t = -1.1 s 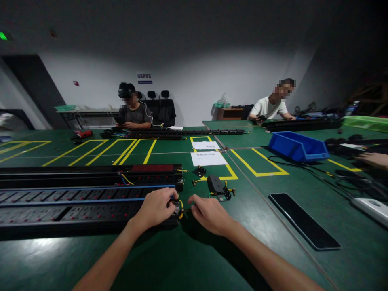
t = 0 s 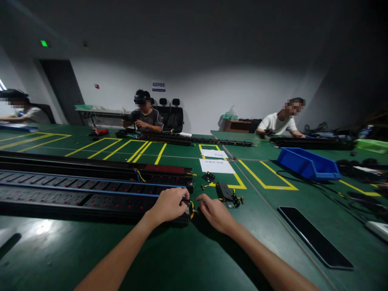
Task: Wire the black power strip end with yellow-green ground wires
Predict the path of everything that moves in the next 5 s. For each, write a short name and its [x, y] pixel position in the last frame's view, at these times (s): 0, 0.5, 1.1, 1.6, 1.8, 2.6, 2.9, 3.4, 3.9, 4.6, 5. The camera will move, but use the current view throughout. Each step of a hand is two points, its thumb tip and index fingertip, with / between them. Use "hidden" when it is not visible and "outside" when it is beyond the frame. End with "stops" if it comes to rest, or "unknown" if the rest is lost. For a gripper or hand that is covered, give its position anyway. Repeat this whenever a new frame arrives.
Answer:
black end cap plate with cable gland: [232, 203] [232, 203] [232, 203] [233, 202] [234, 200] [238, 202] [239, 205] [237, 207] [235, 212] [234, 212] [232, 207]
left hand: [182, 203]/[188, 201] [190, 202]/[190, 204] [198, 196]/[194, 202] [195, 217]/[190, 214] [195, 215]/[189, 212] [196, 214]/[191, 214] [196, 214]/[192, 214] [196, 214]/[196, 210] [196, 214]/[197, 211] [196, 215]/[197, 211] [196, 217]/[195, 215]
right hand: [201, 204]/[197, 202] [206, 197]/[203, 199] [234, 189]/[234, 190] [237, 192]/[236, 191] [238, 192]/[238, 192] [243, 194]/[243, 194] [242, 198]/[245, 202] [240, 198]/[242, 202] [237, 205]/[235, 207] [236, 206]/[235, 208] [238, 198]/[239, 200]

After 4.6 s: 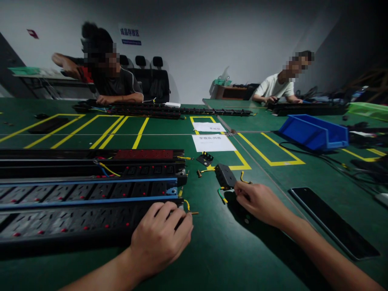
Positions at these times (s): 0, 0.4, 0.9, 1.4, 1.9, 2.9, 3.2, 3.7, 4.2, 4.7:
black end cap plate with cable gland: [240, 207] [240, 204] [241, 209] [241, 209] [241, 209] [241, 209] [241, 209] [242, 205] [243, 202] [217, 209]
left hand: [190, 224]/[192, 217] [191, 228]/[190, 226] [200, 275]/[188, 277] [201, 269]/[186, 272] [198, 264]/[186, 271] [195, 264]/[185, 272] [195, 263]/[185, 272] [196, 261]/[186, 272] [195, 262]/[185, 271] [196, 264]/[185, 270]
right hand: [239, 195]/[238, 198] [243, 187]/[244, 189] [200, 210]/[198, 213] [177, 203]/[177, 203] [178, 202]/[180, 203] [215, 181]/[212, 181] [232, 182]/[233, 183] [220, 186]/[220, 185] [242, 183]/[245, 186] [221, 194]/[216, 192]

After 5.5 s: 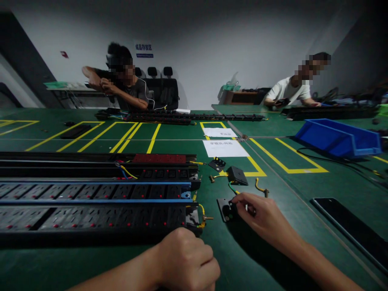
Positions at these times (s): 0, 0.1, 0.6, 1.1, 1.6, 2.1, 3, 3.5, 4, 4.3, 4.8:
black end cap plate with cable gland: [229, 209] [228, 209] [224, 209] [232, 200] [230, 210] [229, 207] [222, 220] [226, 222] stops
left hand: [216, 271]/[203, 273] [216, 271]/[201, 273] [213, 269]/[203, 274] [214, 273]/[202, 273] [215, 274]/[203, 272] [214, 264]/[201, 269] [207, 237]/[210, 215] [210, 240]/[209, 216] [210, 237]/[209, 214] [208, 236]/[209, 218] [205, 235]/[208, 220]
right hand: [239, 204]/[232, 205] [238, 204]/[232, 204] [235, 200]/[230, 200] [242, 209]/[230, 195] [244, 213]/[224, 189] [243, 211]/[225, 189] [235, 220]/[216, 198] stops

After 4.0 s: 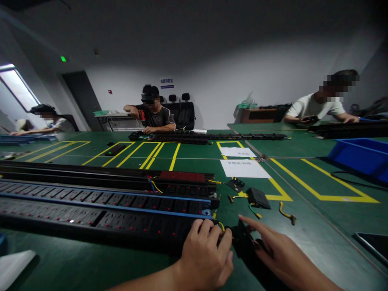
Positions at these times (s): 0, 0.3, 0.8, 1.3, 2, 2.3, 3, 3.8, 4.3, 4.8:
left hand: [233, 255]/[231, 231] [231, 254]/[231, 235] [228, 252]/[230, 238] [228, 251]/[230, 238] [226, 248]/[232, 237] [226, 247]/[232, 236] [225, 242]/[229, 234] [225, 243]/[231, 234] [224, 240]/[231, 234] [227, 242]/[233, 234]
right hand: [257, 244]/[238, 217] [259, 245]/[237, 217] [259, 244]/[238, 216] [259, 244]/[238, 217] [262, 246]/[237, 216] [262, 245]/[237, 215] [260, 245]/[236, 214] [258, 243]/[236, 213] [260, 248]/[237, 213] [257, 258]/[237, 219]

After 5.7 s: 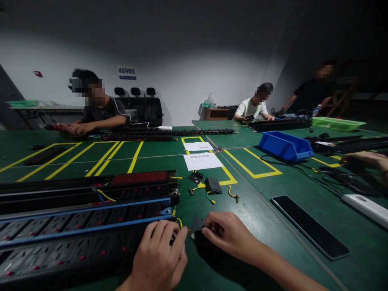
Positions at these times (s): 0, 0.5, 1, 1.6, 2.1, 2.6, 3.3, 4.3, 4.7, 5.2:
right hand: [205, 230]/[207, 233] [208, 231]/[205, 232] [210, 234]/[203, 232] [210, 236]/[203, 237] [210, 236]/[203, 237] [210, 235]/[204, 236] [209, 236]/[203, 236] [200, 242]/[192, 233] [198, 241]/[193, 233] [198, 241]/[191, 227]

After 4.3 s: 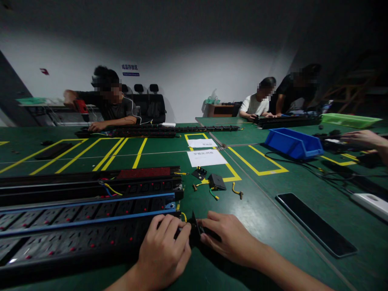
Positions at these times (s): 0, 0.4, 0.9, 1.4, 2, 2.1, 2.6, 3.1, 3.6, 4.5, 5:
right hand: [204, 236]/[196, 227] [202, 235]/[197, 226] [202, 234]/[195, 221] [200, 239]/[195, 209] [196, 243]/[192, 211] [196, 244]/[192, 212] [198, 241]/[192, 213] [199, 239]/[193, 216] [208, 231]/[205, 232] [206, 232]/[194, 221] [207, 233]/[195, 224]

